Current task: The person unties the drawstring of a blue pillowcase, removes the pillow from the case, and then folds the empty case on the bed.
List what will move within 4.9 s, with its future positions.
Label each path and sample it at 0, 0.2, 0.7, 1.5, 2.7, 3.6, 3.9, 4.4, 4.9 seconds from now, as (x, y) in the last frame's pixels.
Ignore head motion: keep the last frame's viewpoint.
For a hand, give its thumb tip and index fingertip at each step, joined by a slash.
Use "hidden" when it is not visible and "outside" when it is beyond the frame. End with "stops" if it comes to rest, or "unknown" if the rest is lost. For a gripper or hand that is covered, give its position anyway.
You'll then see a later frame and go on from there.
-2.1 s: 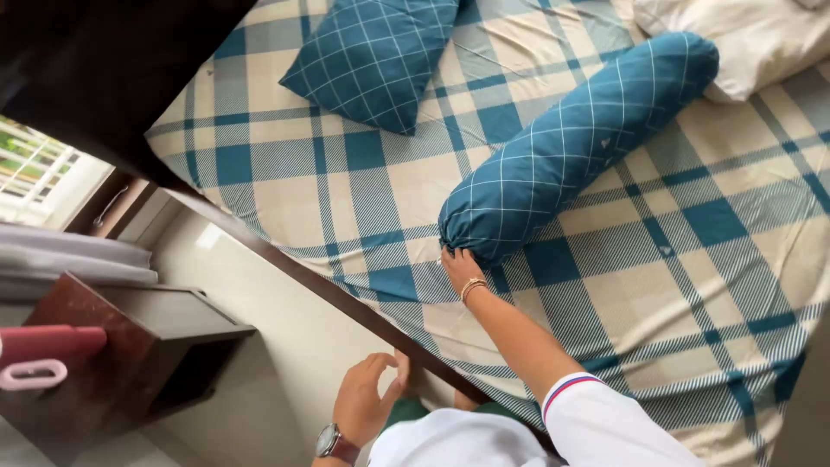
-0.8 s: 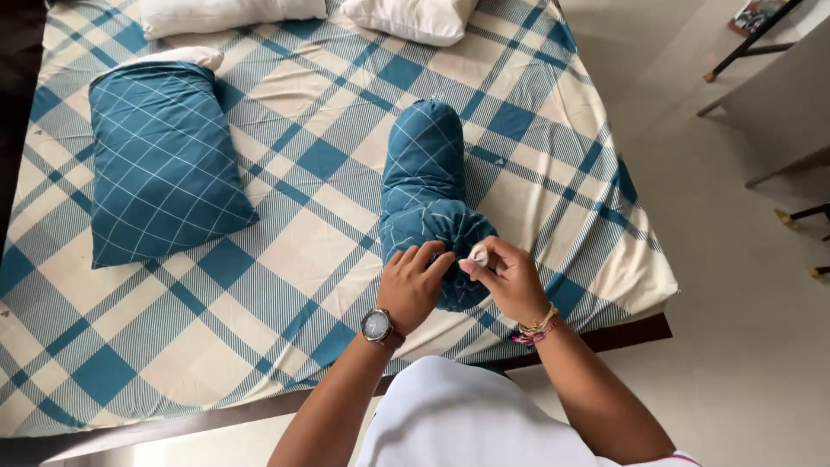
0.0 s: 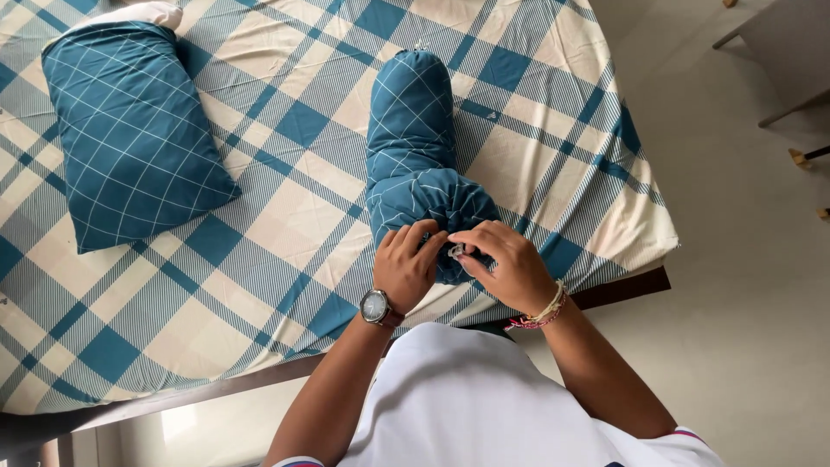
left hand: (437, 239)/(446, 239) (442, 239)/(450, 239) (455, 238)/(460, 232) (439, 231)/(449, 229) (439, 239)/(455, 230) (474, 256)/(478, 248) (473, 274)/(482, 224) (467, 236)/(465, 225) (480, 237)/(480, 234)
right hand: (460, 255)/(452, 241) (460, 251)/(459, 246) (485, 281)/(488, 282) (495, 263)/(499, 269) (503, 236)/(498, 228) (504, 225)/(506, 223) (500, 235)/(502, 233) (499, 243)/(499, 229) (495, 256)/(494, 263)

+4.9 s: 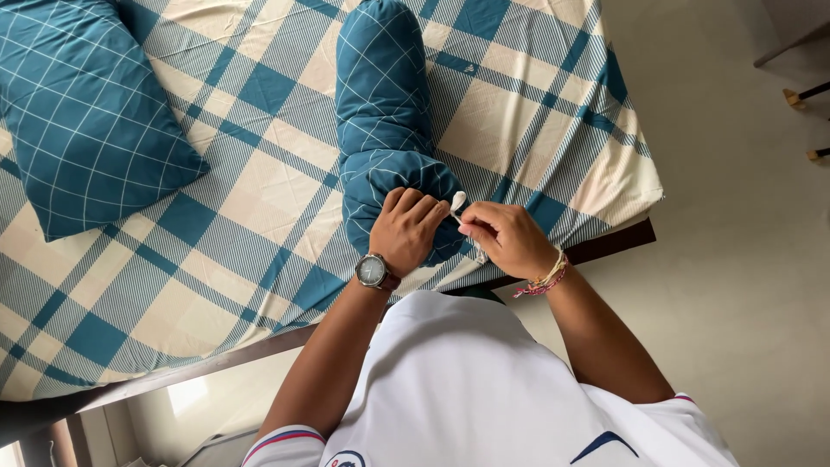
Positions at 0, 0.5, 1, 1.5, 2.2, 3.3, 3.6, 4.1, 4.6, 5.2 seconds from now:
left hand: (445, 204)/(446, 200) (451, 211)/(443, 212) (444, 205)/(445, 198) (446, 200)/(444, 196) (443, 199)/(442, 197) (426, 186)/(439, 191) (439, 187)/(433, 188) (433, 184)/(431, 184) (424, 180)/(421, 191) (433, 187)/(429, 194)
right hand: (463, 223)/(463, 230) (459, 207)/(459, 206) (459, 198)/(454, 199) (454, 196)/(456, 194) (459, 189)/(457, 195) (450, 188)/(447, 190) (449, 186)/(447, 189) (448, 186)/(444, 189) (445, 183)/(444, 183) (442, 185)/(439, 190)

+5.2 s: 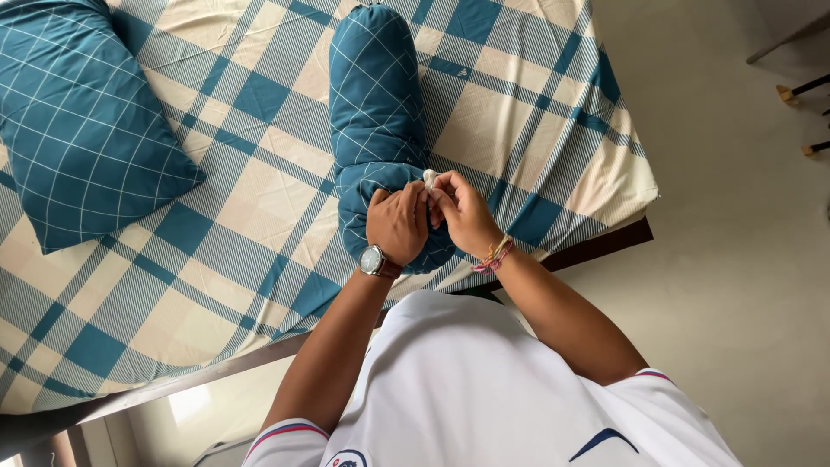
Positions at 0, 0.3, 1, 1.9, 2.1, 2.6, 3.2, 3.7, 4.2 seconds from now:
left hand: (426, 192)/(422, 199) (413, 188)/(416, 189) (419, 187)/(416, 191) (420, 190)/(419, 187) (424, 194)/(427, 188) (423, 196)/(435, 184) (433, 184)/(431, 187) (436, 181)/(429, 189) (434, 183)/(437, 182)
right hand: (434, 190)/(432, 194) (454, 389)/(467, 337) (429, 187)/(434, 184) (428, 188)/(424, 188) (432, 188)/(429, 190) (438, 188)/(438, 185) (440, 186)/(441, 183) (444, 182)/(443, 179) (450, 181)/(448, 178)

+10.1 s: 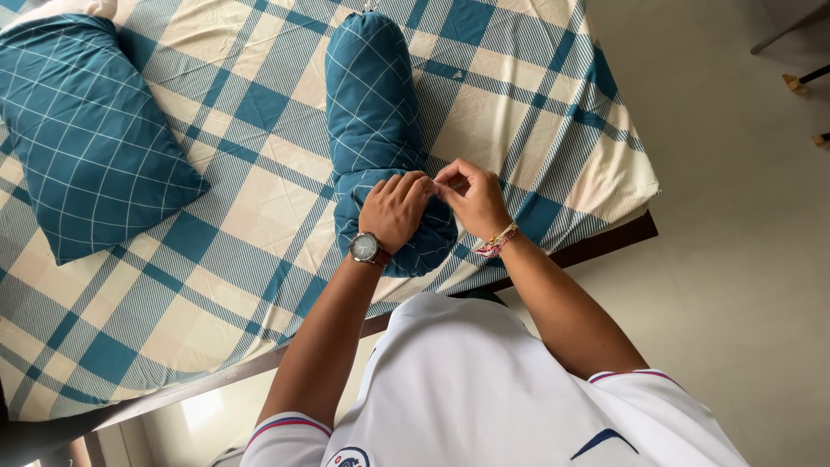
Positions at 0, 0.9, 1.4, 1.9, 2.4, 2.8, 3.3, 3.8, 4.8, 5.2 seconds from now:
left hand: (429, 191)/(428, 187) (419, 191)/(417, 182) (417, 189)/(416, 182) (395, 177)/(396, 181) (389, 176)/(388, 177) (397, 178)/(393, 180) (410, 180)/(401, 188) (408, 231)/(415, 219) (359, 253)/(337, 231) (334, 232)/(311, 228)
right hand: (431, 186)/(437, 181) (424, 198)/(423, 189) (419, 200)/(422, 190) (427, 212)/(424, 207) (455, 211)/(452, 210) (494, 163)/(504, 168) (409, 267)/(396, 249) (427, 228)/(417, 222) (512, 222)/(530, 202) (528, 232)/(551, 204)

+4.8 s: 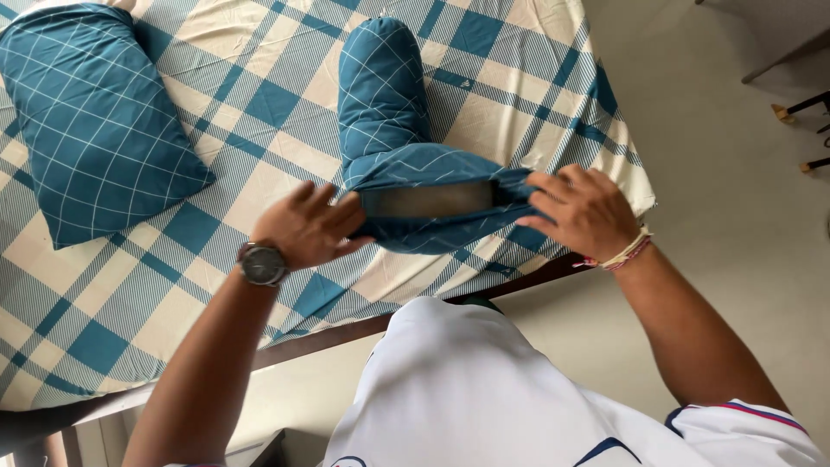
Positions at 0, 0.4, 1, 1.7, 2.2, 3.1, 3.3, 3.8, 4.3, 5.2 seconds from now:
blue checked bolster pillowcase: (396, 143) (404, 138) (399, 140) (389, 139) (396, 134) (400, 118) (396, 118) (400, 100) (391, 90) (404, 103)
cream bolster pillow: (428, 200) (439, 198) (446, 208) (427, 216) (452, 211) (453, 195) (460, 212) (454, 205) (413, 214) (480, 222)
left hand: (371, 243)/(350, 221) (349, 220)/(326, 215) (365, 234)/(355, 204) (362, 206)/(370, 200) (425, 263)/(444, 235) (477, 255)/(474, 239) (454, 237)/(436, 241) (405, 171)/(406, 204) (339, 138)/(342, 111) (459, 158)/(469, 156)
right hand: (520, 220)/(538, 202) (535, 229)/(558, 204) (523, 239)/(530, 193) (455, 214)/(443, 202) (486, 197)/(489, 199) (464, 170)/(488, 167) (485, 193)/(493, 198) (492, 201)/(485, 172) (453, 265)/(430, 265) (484, 280)/(484, 280)

